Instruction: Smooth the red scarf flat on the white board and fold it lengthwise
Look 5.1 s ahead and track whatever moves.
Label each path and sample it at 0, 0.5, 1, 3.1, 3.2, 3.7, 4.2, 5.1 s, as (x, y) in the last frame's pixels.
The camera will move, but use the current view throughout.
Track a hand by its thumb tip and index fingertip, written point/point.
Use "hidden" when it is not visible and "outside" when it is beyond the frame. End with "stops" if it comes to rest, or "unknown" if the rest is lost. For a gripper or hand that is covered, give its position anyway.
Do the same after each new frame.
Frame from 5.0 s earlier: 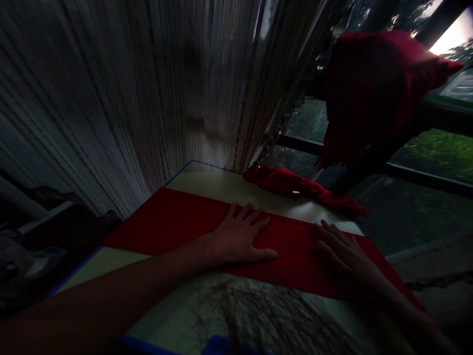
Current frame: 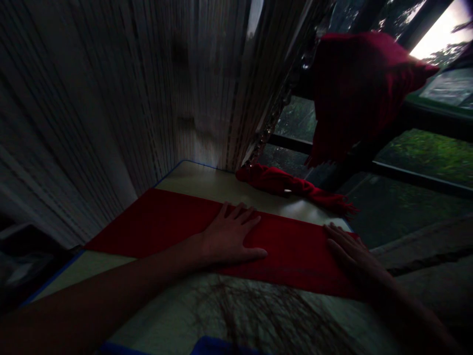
left hand: (270, 257)/(262, 218) (267, 255)/(260, 217) (259, 247)/(258, 215) (246, 210)/(243, 197) (253, 216)/(250, 202) (256, 228)/(255, 202) (257, 231)/(257, 206) (256, 232)/(258, 208)
right hand: (323, 243)/(315, 226) (299, 247)/(293, 227) unknown

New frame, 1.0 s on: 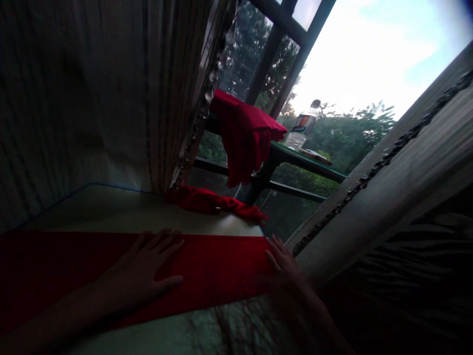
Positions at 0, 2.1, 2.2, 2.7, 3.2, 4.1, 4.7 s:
left hand: (181, 277)/(185, 241) (170, 239)/(171, 223) (178, 244)/(178, 227) (178, 256)/(183, 227) (179, 260)/(185, 232) (180, 261)/(186, 233) (182, 256)/(187, 231)

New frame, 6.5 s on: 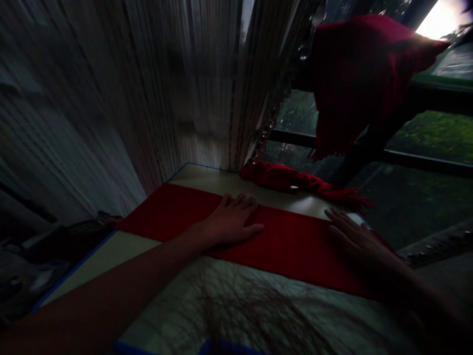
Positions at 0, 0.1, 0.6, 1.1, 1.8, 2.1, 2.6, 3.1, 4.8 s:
right hand: (331, 229)/(323, 214) (326, 230)/(318, 214) (326, 229)/(317, 213) (326, 230)/(318, 215) (331, 229)/(322, 217) (328, 229)/(319, 215) (329, 226)/(322, 215) (349, 216)/(346, 210) (356, 224)/(350, 226)

